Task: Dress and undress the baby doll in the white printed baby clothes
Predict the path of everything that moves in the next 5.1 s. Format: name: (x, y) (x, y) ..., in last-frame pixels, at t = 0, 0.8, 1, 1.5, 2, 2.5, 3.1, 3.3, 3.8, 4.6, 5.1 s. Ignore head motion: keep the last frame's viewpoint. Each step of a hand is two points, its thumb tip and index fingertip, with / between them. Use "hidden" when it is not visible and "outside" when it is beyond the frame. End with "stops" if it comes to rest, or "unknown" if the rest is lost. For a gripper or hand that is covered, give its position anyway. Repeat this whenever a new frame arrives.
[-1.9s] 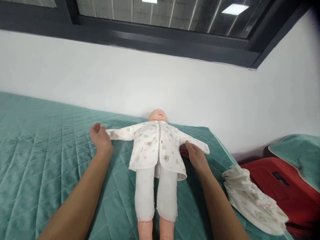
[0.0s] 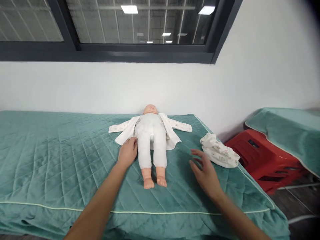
white printed baby pants: (219, 151) (212, 159) (198, 186) (175, 189) hidden (126, 193) (134, 168) (133, 173) (141, 173) (144, 197) (154, 185)
left hand: (136, 142)/(138, 139) (145, 143)/(147, 138) (187, 151)/(185, 135) unknown
right hand: (191, 160)/(192, 152) (208, 158)/(208, 149) (191, 170)/(179, 154) (181, 133)/(166, 104) unknown

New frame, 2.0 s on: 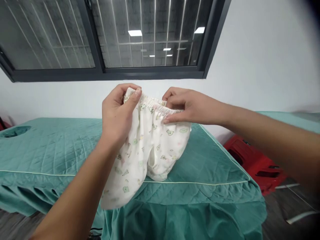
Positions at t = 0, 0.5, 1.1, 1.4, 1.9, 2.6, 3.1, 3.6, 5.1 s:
white printed baby pants: (147, 141) (156, 143) (154, 143) (152, 148) (157, 148) (160, 161) (165, 158) (163, 170) (165, 151)
left hand: (140, 91)/(139, 90) (160, 122)/(158, 122) (154, 125)/(154, 120) (155, 127)/(159, 129) (152, 129)/(158, 131) (166, 142)/(167, 138) (170, 150)/(171, 148) (167, 157)/(167, 157) (171, 134)/(170, 136)
right hand: (164, 120)/(169, 117) (158, 109)/(162, 118) (165, 113)/(162, 120) (155, 133)/(155, 136) (166, 125)/(160, 130) (163, 157)/(159, 150) (175, 135)/(168, 135) (170, 158)/(168, 153) (175, 140)/(174, 141)

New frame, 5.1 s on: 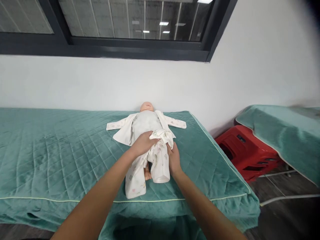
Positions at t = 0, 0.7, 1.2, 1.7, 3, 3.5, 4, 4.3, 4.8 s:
white printed baby pants: (153, 157) (146, 147) (143, 147) (145, 148) (145, 150) (139, 156) (146, 150) (146, 151) (143, 153)
left hand: (161, 138)/(160, 138) (146, 133)/(147, 130) (139, 131)/(142, 132) (139, 132)/(143, 130) (140, 135)/(138, 130) (136, 132)/(134, 130) (143, 141)/(143, 134) (142, 142)/(142, 138) (137, 134)/(137, 139)
right hand: (166, 143)/(165, 143) (160, 135)/(161, 131) (146, 136)/(144, 134) unknown

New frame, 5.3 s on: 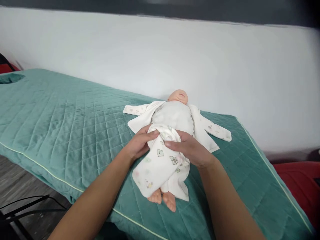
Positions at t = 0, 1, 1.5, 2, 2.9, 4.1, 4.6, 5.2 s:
white printed baby pants: (163, 160) (170, 194) (162, 189) (166, 188) (159, 177) (167, 160) (166, 156) (168, 158)
left hand: (161, 132)/(165, 130) (156, 210)/(159, 191) (146, 189)/(141, 192) (151, 189)/(146, 187) (144, 153)/(142, 147) (149, 132)/(152, 126) (149, 131)/(153, 126) (169, 124)/(165, 130)
right hand: (165, 144)/(158, 135) (166, 160)/(162, 155) (163, 162)/(164, 164) (167, 170)/(164, 164) (165, 164)/(163, 160) (186, 140)/(178, 138) (200, 130)/(198, 123) (188, 131)/(186, 127)

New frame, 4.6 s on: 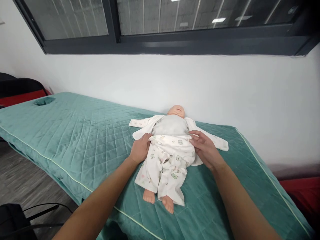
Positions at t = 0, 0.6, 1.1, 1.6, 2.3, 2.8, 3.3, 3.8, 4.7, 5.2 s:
white printed baby pants: (164, 163) (165, 164) (165, 158) (166, 158) (167, 158) (167, 158) (167, 156) (167, 157) (167, 160) (168, 160)
left hand: (150, 141)/(153, 137) (165, 135)/(162, 140) (160, 126)/(159, 126) (155, 131)/(155, 131) (158, 135)/(162, 134) (156, 136)/(164, 131) (157, 138)/(164, 133) (161, 137)/(164, 133) (159, 134)/(161, 137) (158, 134)/(160, 137)
right hand: (190, 139)/(189, 134) (182, 141)/(181, 137) (185, 137)/(186, 137) (186, 141)/(190, 142) (189, 143)/(189, 147) (188, 142)/(186, 145) (187, 144)/(181, 142) (185, 145)/(181, 143) (189, 141)/(187, 148) (188, 141)/(187, 141)

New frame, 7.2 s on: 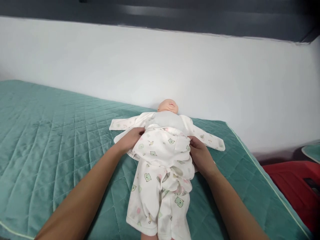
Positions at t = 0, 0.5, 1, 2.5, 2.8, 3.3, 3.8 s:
left hand: (148, 139)/(149, 138) (148, 130)/(149, 131) (146, 129)/(146, 130) (156, 117)/(154, 123) (154, 117)/(153, 123) (151, 122)/(150, 127) (149, 126)/(148, 131)
right hand: (183, 143)/(181, 139) (184, 142)/(183, 140) (183, 143)/(182, 140) (177, 126)/(183, 135) (188, 124)/(186, 125) (185, 138)/(186, 140) (184, 135)/(186, 136)

